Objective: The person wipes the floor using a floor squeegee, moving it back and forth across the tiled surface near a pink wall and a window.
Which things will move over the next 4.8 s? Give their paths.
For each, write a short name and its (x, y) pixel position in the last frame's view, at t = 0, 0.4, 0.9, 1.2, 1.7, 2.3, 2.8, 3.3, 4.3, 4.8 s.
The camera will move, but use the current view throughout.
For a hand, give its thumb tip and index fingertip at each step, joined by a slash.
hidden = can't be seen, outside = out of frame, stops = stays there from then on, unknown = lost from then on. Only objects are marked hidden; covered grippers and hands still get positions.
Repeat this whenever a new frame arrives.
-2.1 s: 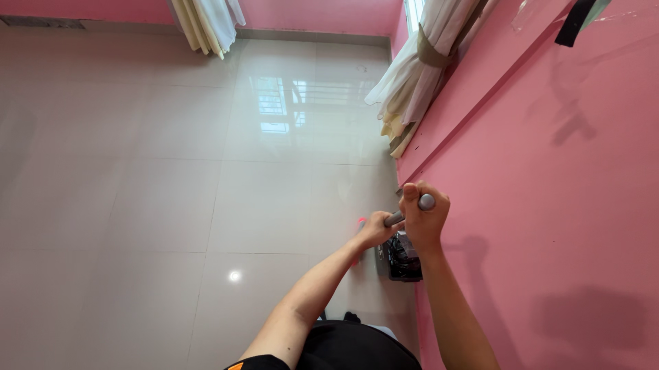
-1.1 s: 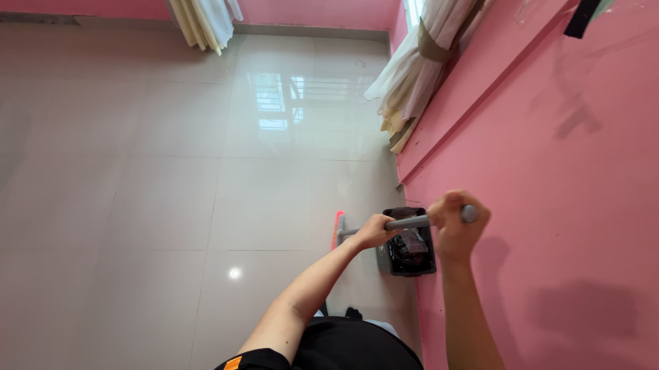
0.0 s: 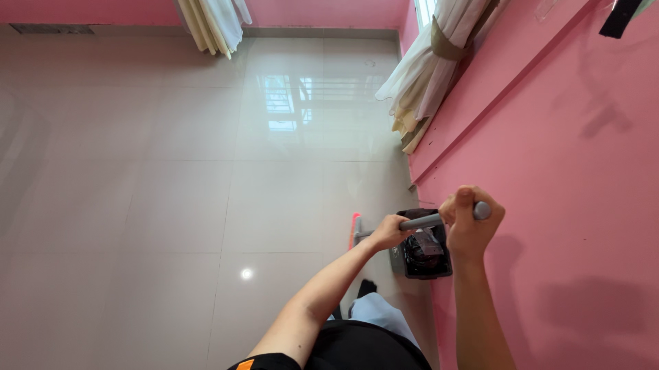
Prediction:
grey-handled floor brush with pink and orange head: (407, 225) (402, 224) (391, 213) (424, 206) (419, 207) (391, 203) (430, 200) (400, 199) (436, 191) (394, 188)
left hand: (416, 229)/(412, 230) (409, 231)/(404, 232) (393, 221)/(388, 222) (429, 215)/(424, 216) (423, 218)/(417, 221) (389, 212)/(384, 214) (436, 210)/(429, 212) (398, 209)/(395, 210) (434, 204)/(428, 207) (391, 201)/(387, 201)
right hand: (468, 188)/(458, 211) (459, 185)/(450, 204) (473, 168)/(465, 196) (493, 156)/(483, 179) (462, 166)/(462, 188) (472, 160)/(462, 186) (453, 159)/(458, 182) (474, 159)/(465, 182) (486, 144)/(480, 166) (456, 148)/(450, 170)

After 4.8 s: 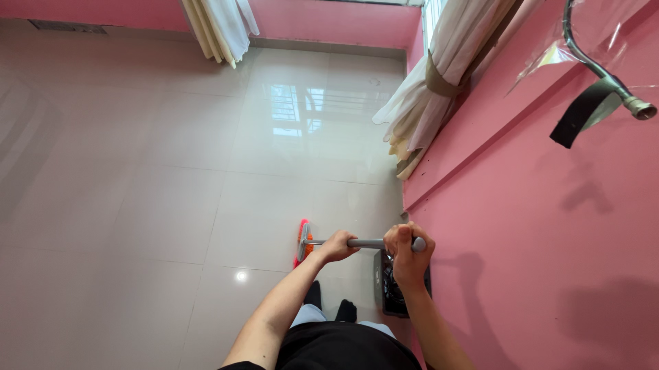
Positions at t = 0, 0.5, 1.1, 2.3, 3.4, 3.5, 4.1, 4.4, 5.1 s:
grey-handled floor brush with pink and orange head: (355, 244) (384, 223) (359, 220) (357, 214) (364, 209) (354, 206) (340, 203) (371, 197) (344, 186)
left hand: (360, 247)/(357, 247) (393, 226)/(391, 228) (368, 228)/(361, 230) (368, 223)/(364, 225) (378, 223)/(373, 224) (368, 219)/(363, 221) (355, 215)/(352, 215) (389, 215)/(390, 214) (354, 202)/(351, 203)
right hand: (406, 224)/(401, 244) (426, 179)/(423, 205) (407, 186)/(401, 209) (398, 180)/(395, 202) (395, 172)/(393, 193) (393, 169)/(389, 191) (394, 167)/(386, 190) (405, 151)/(403, 175) (392, 147)/(387, 168)

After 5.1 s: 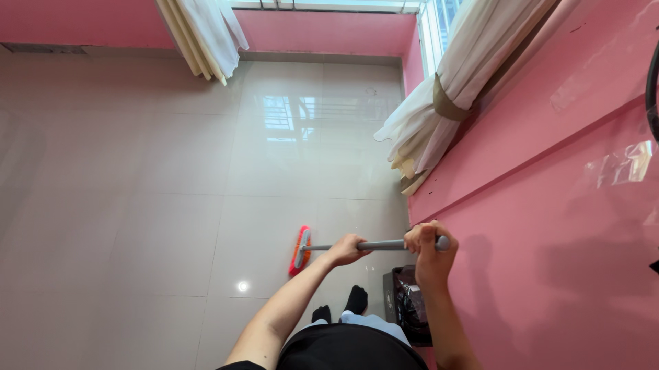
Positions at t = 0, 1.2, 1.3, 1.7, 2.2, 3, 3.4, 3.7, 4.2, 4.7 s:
grey-handled floor brush with pink and orange head: (366, 246) (401, 242) (390, 241) (366, 234) (419, 236) (387, 222) (423, 217) (414, 213) (378, 202) (418, 203)
left hand: (372, 250)/(368, 250) (406, 252)/(403, 250) (394, 248)/(392, 247) (367, 239)/(362, 240) (427, 245)/(423, 244) (384, 232)/(380, 231) (426, 229)/(421, 232) (420, 226)/(414, 228) (381, 213)/(377, 216) (427, 219)/(423, 221)
right hand: (428, 224)/(420, 243) (451, 221)/(449, 240) (454, 220)/(448, 240) (442, 211)/(431, 229) (435, 210)/(434, 219) (459, 195)/(453, 215) (464, 180)/(460, 201) (438, 177)/(439, 196) (445, 165)/(439, 186) (459, 154)/(459, 182)

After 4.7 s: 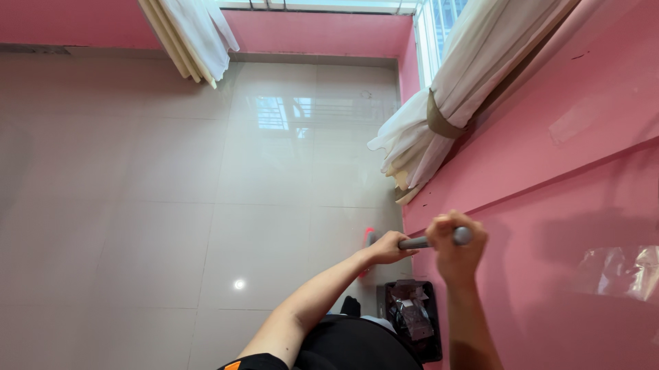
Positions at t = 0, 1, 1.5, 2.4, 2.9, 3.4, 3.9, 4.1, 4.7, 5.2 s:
grey-handled floor brush with pink and orange head: (406, 245) (366, 235) (393, 251) (371, 230) (390, 236) (336, 225) (370, 221) (372, 223) (344, 210) (379, 199)
left hand: (416, 252)/(412, 252) (373, 239)/(371, 238) (408, 251)/(406, 249) (382, 237)/(378, 236) (404, 247)/(398, 247) (344, 232)/(338, 235) (382, 232)/(382, 231) (392, 235)/(388, 234) (350, 220)/(347, 223) (389, 211)/(384, 214)
right hand: (446, 213)/(447, 240) (431, 210)/(420, 232) (374, 230)/(385, 240) (437, 206)/(431, 230) (393, 212)/(403, 229) (392, 202)/(391, 221) (396, 191)/(402, 218) (357, 201)/(371, 216) (401, 176)/(398, 198) (426, 156)/(429, 184)

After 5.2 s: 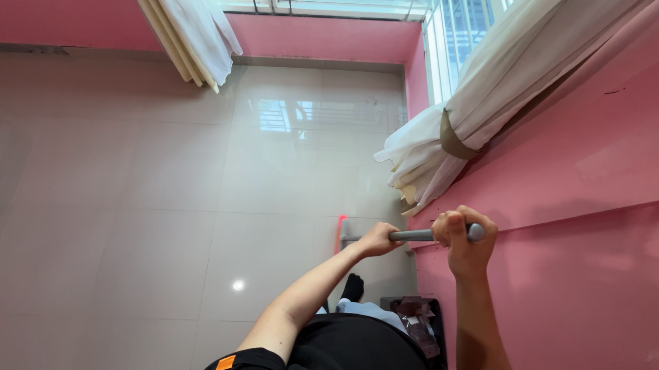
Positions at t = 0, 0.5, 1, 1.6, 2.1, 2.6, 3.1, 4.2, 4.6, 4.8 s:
grey-handled floor brush with pink and orange head: (396, 236) (401, 240) (361, 238) (418, 234) (403, 230) (384, 229) (420, 227) (373, 201) (413, 198) (405, 199)
left hand: (402, 241)/(397, 243) (409, 246)/(402, 248) (362, 242)/(353, 246) (426, 240)/(422, 242) (404, 236)/(398, 238) (381, 233)/(375, 234) (427, 236)/(425, 233) (382, 213)/(376, 213) (421, 216)/(416, 217) (413, 216)/(410, 215)
right hand: (457, 213)/(457, 237) (414, 223)/(425, 238) (420, 216)/(423, 236) (446, 211)/(447, 228) (453, 210)/(452, 227) (450, 203)/(444, 223) (410, 213)/(416, 224) (444, 165)/(438, 189) (450, 159)/(451, 189) (422, 169)/(432, 193)

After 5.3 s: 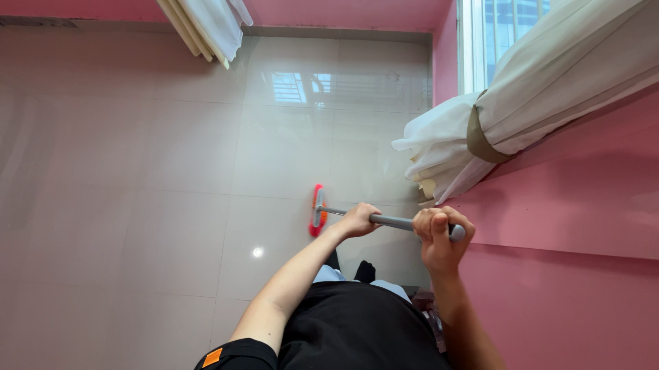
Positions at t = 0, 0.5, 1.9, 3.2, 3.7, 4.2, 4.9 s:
grey-handled floor brush with pink and orange head: (377, 219) (405, 217) (360, 205) (372, 186) (416, 184) (430, 184) (406, 172)
left hand: (383, 223)/(376, 223) (411, 221)/(407, 220) (371, 212)/(367, 212) (378, 196)/(373, 199) (422, 197)/(415, 197) (437, 200)/(438, 201) (404, 187)/(398, 190)
right hand: (443, 216)/(438, 234) (494, 208)/(482, 231) (418, 191)/(416, 213) (438, 162)/(435, 182) (489, 152)/(486, 183) (436, 159)/(442, 178) (478, 136)/(474, 164)

